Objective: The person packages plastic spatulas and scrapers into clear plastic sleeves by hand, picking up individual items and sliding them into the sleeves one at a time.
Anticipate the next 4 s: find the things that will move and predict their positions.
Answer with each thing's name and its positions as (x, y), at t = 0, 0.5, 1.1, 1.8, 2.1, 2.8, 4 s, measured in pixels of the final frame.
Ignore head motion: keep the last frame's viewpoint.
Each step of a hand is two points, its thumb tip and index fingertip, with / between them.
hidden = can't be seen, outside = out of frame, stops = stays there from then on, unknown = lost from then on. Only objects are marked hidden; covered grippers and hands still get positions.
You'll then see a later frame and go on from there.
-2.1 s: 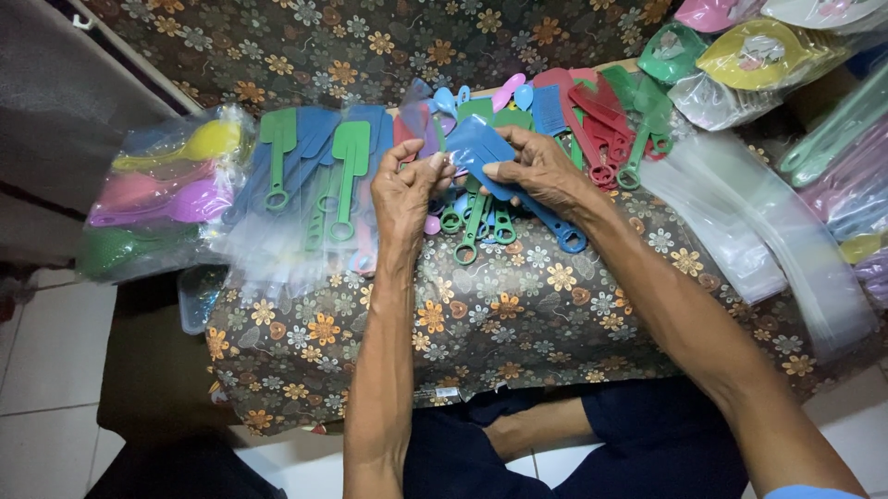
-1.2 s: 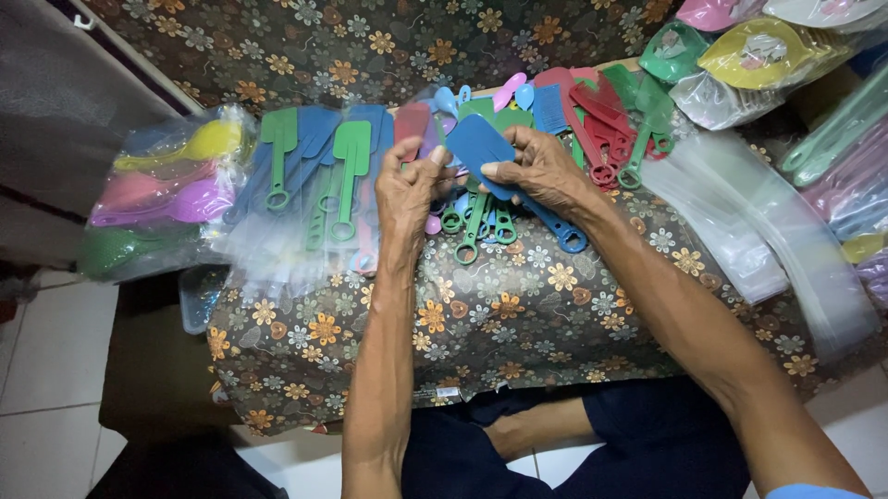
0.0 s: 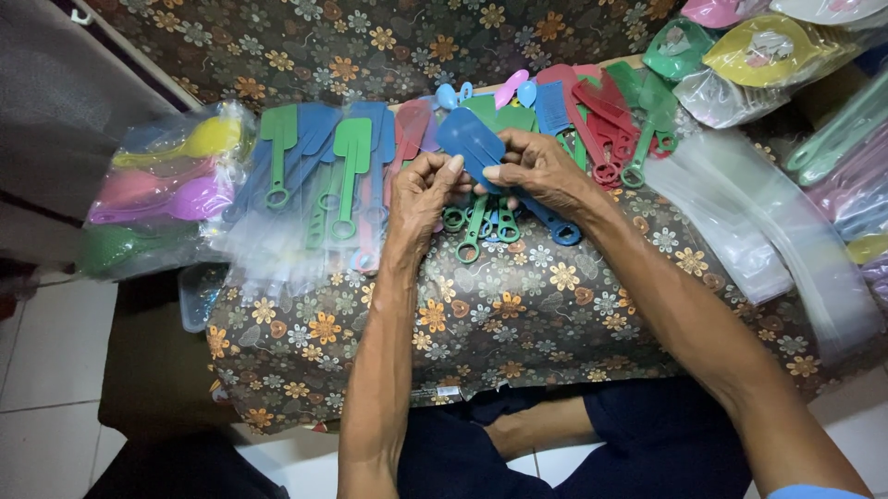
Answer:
blue plastic spatula: (508, 176) (502, 172) (495, 167) (486, 160) (481, 153) (464, 135) (443, 127)
clear plastic sleeve: (444, 134) (443, 134) (452, 128) (453, 123) (449, 118) (434, 108) (413, 111)

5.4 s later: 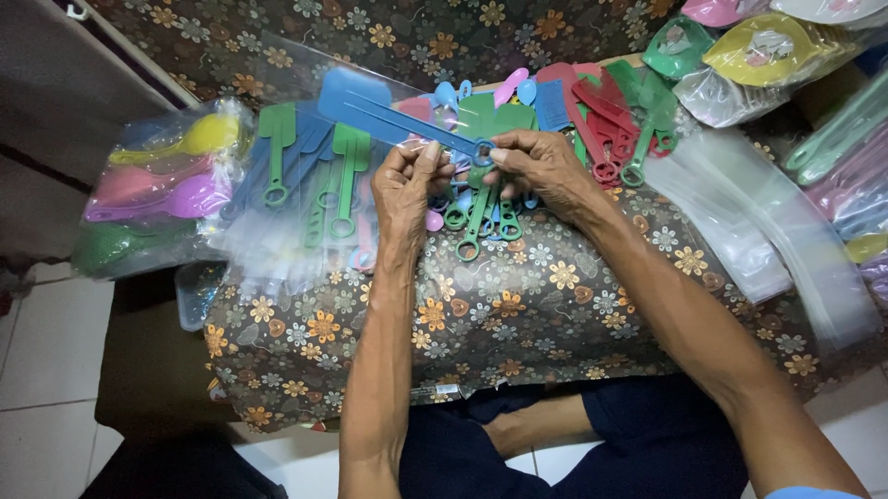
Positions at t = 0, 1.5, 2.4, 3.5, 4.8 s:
blue plastic spatula: (408, 122) (397, 140) (396, 141) (386, 143) (417, 99)
clear plastic sleeve: (375, 109) (367, 136) (370, 140) (366, 144) (409, 88)
left hand: (435, 143)/(434, 149) (457, 153)/(456, 159) (456, 153)/(453, 153) (463, 156)/(460, 155) (467, 184)/(464, 199)
right hand: (493, 153)/(489, 146) (498, 135)/(506, 131) (491, 140)/(497, 132) (486, 146)/(490, 136) (480, 163)/(490, 107)

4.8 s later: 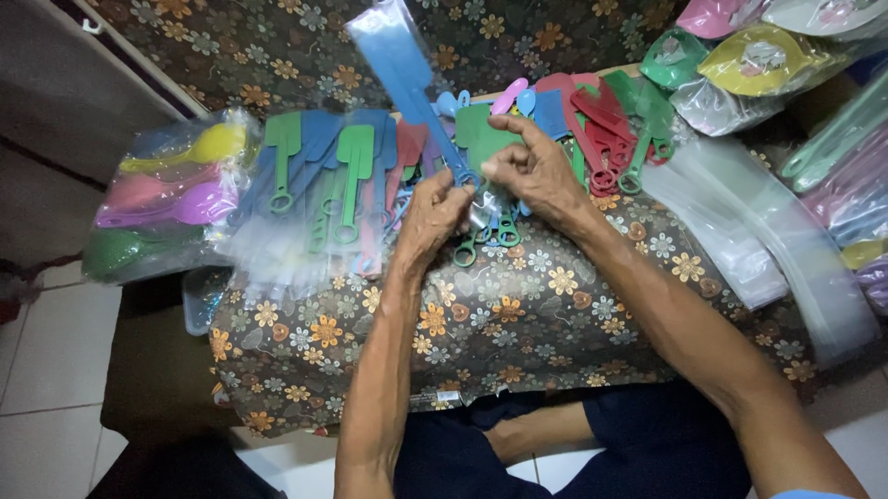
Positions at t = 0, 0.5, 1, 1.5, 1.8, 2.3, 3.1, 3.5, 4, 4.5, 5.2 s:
blue plastic spatula: (423, 107) (450, 125) (354, 135) (370, 166) stops
clear plastic sleeve: (415, 97) (448, 125) (352, 135) (369, 174) stops
clear plastic sleeve: hidden hidden hidden hidden hidden (741, 186) (501, 145) (472, 118) (492, 104) (491, 91) (496, 106)
left hand: (471, 190)/(468, 205) (443, 163)/(434, 141) (477, 171)/(471, 154) (445, 158)/(452, 146) (451, 163)/(452, 149) (457, 166)/(455, 150) (457, 155)/(451, 140) (437, 138)/(430, 136) (476, 166)/(460, 133) stops
right hand: (484, 169)/(494, 115) (479, 171)/(475, 147) (405, 191)/(396, 151) (704, 175)/(706, 154) (704, 174)/(730, 200) (723, 161)/(731, 154) (537, 128)/(521, 126) (519, 131)/(529, 120) (505, 148)/(503, 140) (501, 140)/(498, 129) (504, 156)/(503, 149)

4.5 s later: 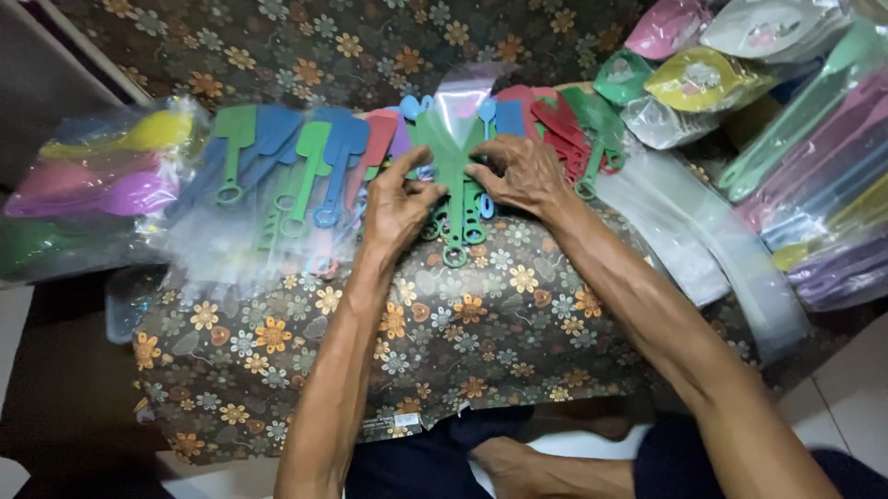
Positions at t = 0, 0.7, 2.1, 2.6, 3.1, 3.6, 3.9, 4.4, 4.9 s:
green plastic spatula: (457, 198) (457, 198) (519, 137) (504, 146) (488, 176) (511, 156) stops
clear plastic sleeve: (463, 118) (468, 132) (456, 138) (441, 139) (397, 148) (415, 103) (426, 95) (429, 110) (430, 121)
left hand: (446, 191)/(429, 149) (448, 189)/(431, 152) (459, 186)/(459, 181) (452, 186)/(453, 185) (416, 159)/(411, 148) (418, 162)/(431, 129) (417, 170)/(426, 124) (443, 179)/(408, 134) (448, 184)/(414, 135)
right hand: (471, 164)/(469, 153) (473, 180)/(473, 173) (474, 163)/(475, 170) (459, 189)/(461, 189) (459, 198)/(457, 204) (494, 141)/(471, 184) (467, 189)/(467, 195) (462, 205)/(462, 198) (462, 184)/(472, 197)

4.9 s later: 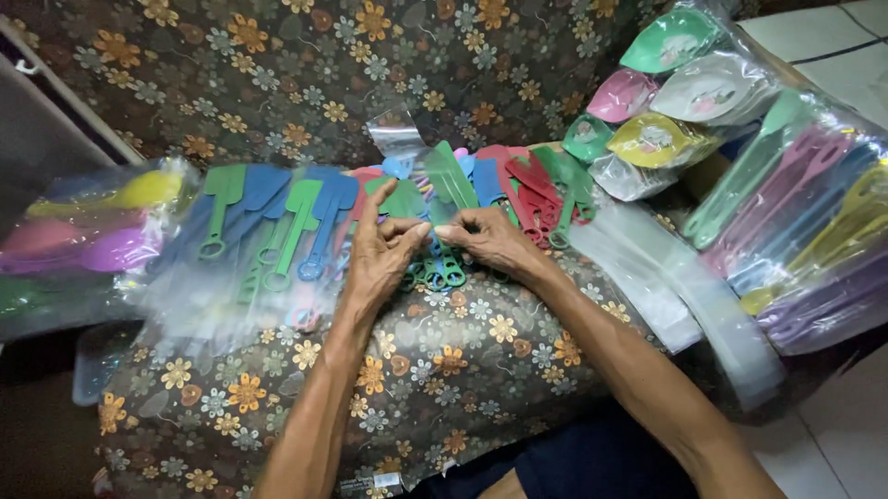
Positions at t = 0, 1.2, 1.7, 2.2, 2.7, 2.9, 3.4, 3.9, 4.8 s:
green plastic spatula: (468, 208) (471, 202) (469, 202) (467, 204) (474, 200) (476, 202) (478, 205) (482, 233) (466, 255)
clear plastic sleeve: (405, 166) (393, 171) (403, 190) (398, 185) (397, 173) (397, 169) (381, 169) stops
left hand: (425, 226)/(390, 180) (433, 223)/(370, 163) (432, 239)/(430, 207) (431, 240)/(433, 204) (411, 211)/(406, 206) (409, 211)/(406, 208) (391, 205)/(389, 196) (390, 203)/(389, 193) (396, 207)/(390, 188)
right hand: (439, 226)/(450, 238) (444, 223)/(456, 241) (440, 219)/(454, 242) (444, 219)/(447, 240) (460, 198)/(478, 152) (462, 202)/(473, 151) (472, 209)/(459, 179) (459, 199)/(448, 205) (448, 259)/(433, 215)

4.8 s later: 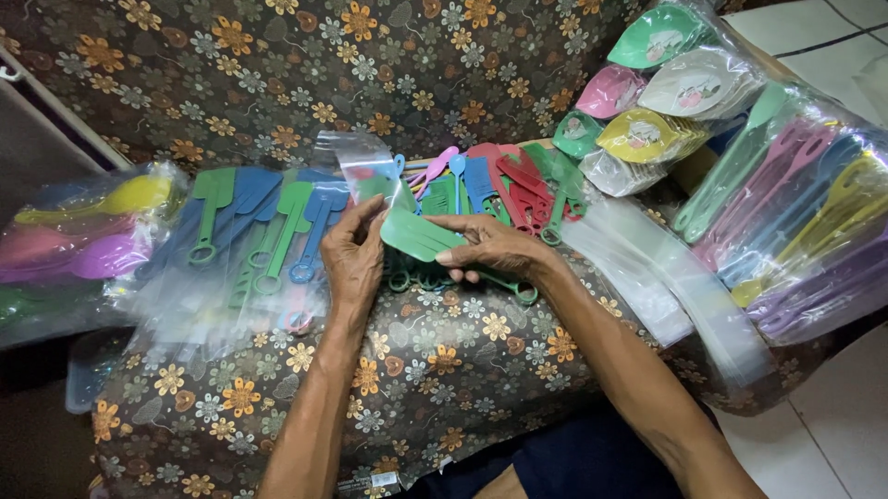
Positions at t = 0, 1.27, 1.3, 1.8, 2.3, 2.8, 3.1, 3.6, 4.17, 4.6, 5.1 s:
green plastic spatula: (458, 258) (461, 244) (461, 245) (463, 249) (461, 248) (446, 234) (435, 227) (416, 213) (396, 202) (378, 188) (373, 192)
clear plastic sleeve: (364, 173) (391, 197) (390, 197) (395, 201) (393, 200) (396, 199) (396, 194) (384, 185) (362, 182) (348, 168) (350, 184)
left hand: (387, 211)/(380, 193) (388, 212)/(349, 194) (386, 210)/(348, 196) (408, 227)/(401, 214) (410, 231)/(405, 218) (406, 227)/(401, 215) (410, 233)/(406, 219) (406, 233)/(400, 224) (396, 219)/(391, 214) stops
right hand: (440, 262)/(424, 218) (439, 227)/(432, 200) (439, 226)/(431, 199) (442, 220)/(422, 224) (433, 231)/(436, 230) (438, 239)/(432, 227) (438, 239)/(443, 234) (440, 235)/(433, 224) (437, 234)/(435, 232) (437, 228)/(429, 215) (437, 225)/(442, 229)

